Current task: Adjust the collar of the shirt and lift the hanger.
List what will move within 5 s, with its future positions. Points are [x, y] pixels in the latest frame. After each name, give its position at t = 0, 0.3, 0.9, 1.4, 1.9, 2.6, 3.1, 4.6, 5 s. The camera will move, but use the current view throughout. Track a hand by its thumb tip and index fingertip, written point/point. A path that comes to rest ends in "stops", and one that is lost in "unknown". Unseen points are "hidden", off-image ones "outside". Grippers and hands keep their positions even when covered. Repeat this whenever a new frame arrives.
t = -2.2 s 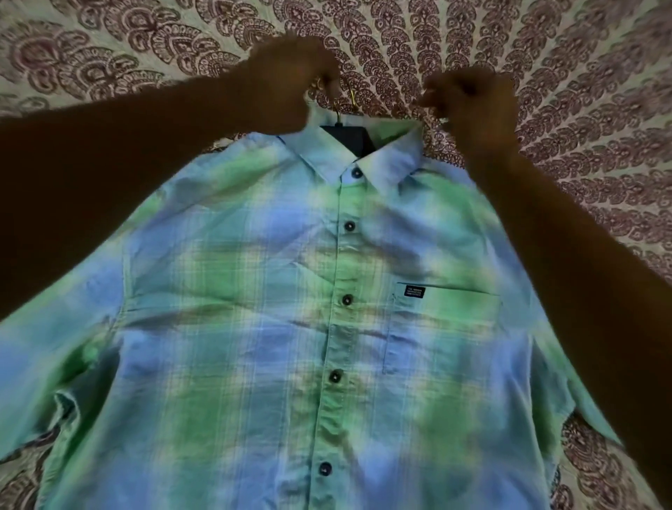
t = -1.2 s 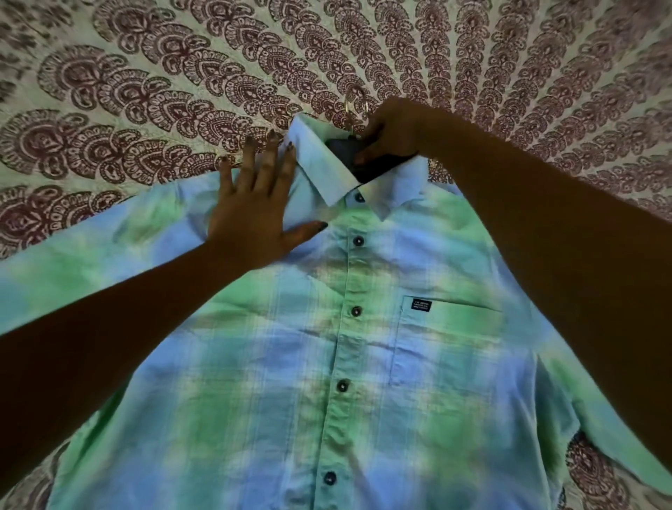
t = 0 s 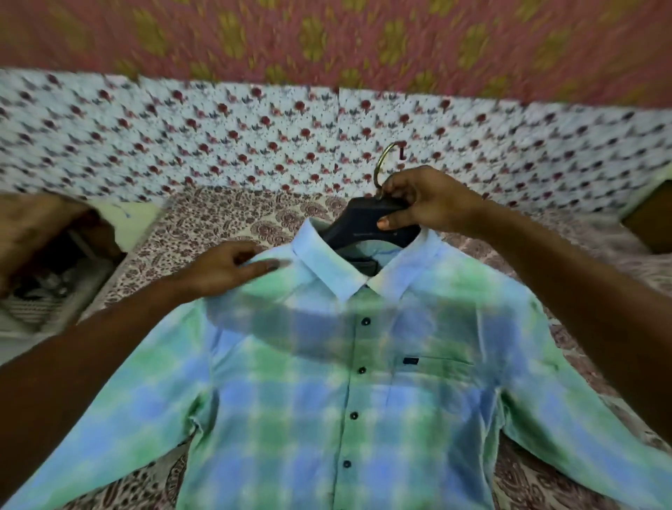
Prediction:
green and blue plaid shirt: [352, 389] outside outside [504, 422] [559, 328] [519, 458] [407, 416] [386, 384] [452, 444]
black hanger with metal hook: [368, 220] [377, 197] hidden hidden hidden hidden hidden hidden hidden
left hand: [280, 263]/[270, 272] [295, 189]/[295, 219] unknown
right hand: [376, 225]/[374, 208] [390, 200]/[384, 166] unknown

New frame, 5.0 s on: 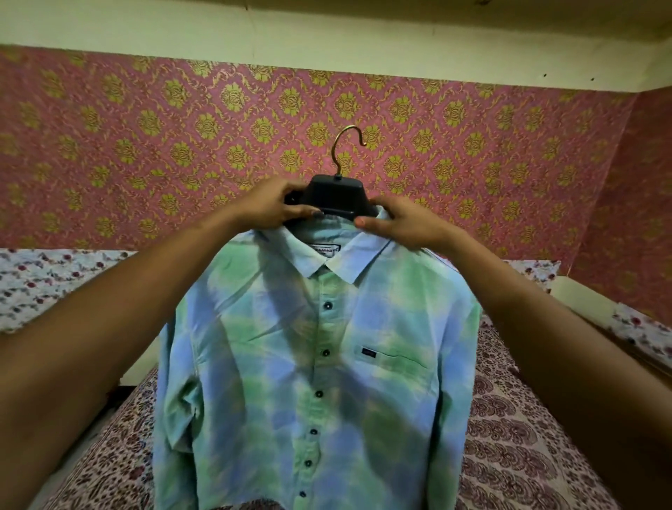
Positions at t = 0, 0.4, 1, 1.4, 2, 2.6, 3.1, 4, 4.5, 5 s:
green and blue plaid shirt: [320, 363] [346, 366] [355, 361] [426, 382] outside hidden hidden hidden hidden hidden
black hanger with metal hook: [335, 197] [332, 193] [365, 177] [449, 189] outside hidden hidden hidden hidden hidden
left hand: [312, 211]/[321, 197] [285, 262]/[272, 228] [264, 270]/[247, 255] [336, 259]/[341, 235] outside unknown
right hand: [358, 224]/[359, 219] [354, 201]/[354, 207] [386, 187]/[383, 190] [477, 198]/[470, 201] unknown

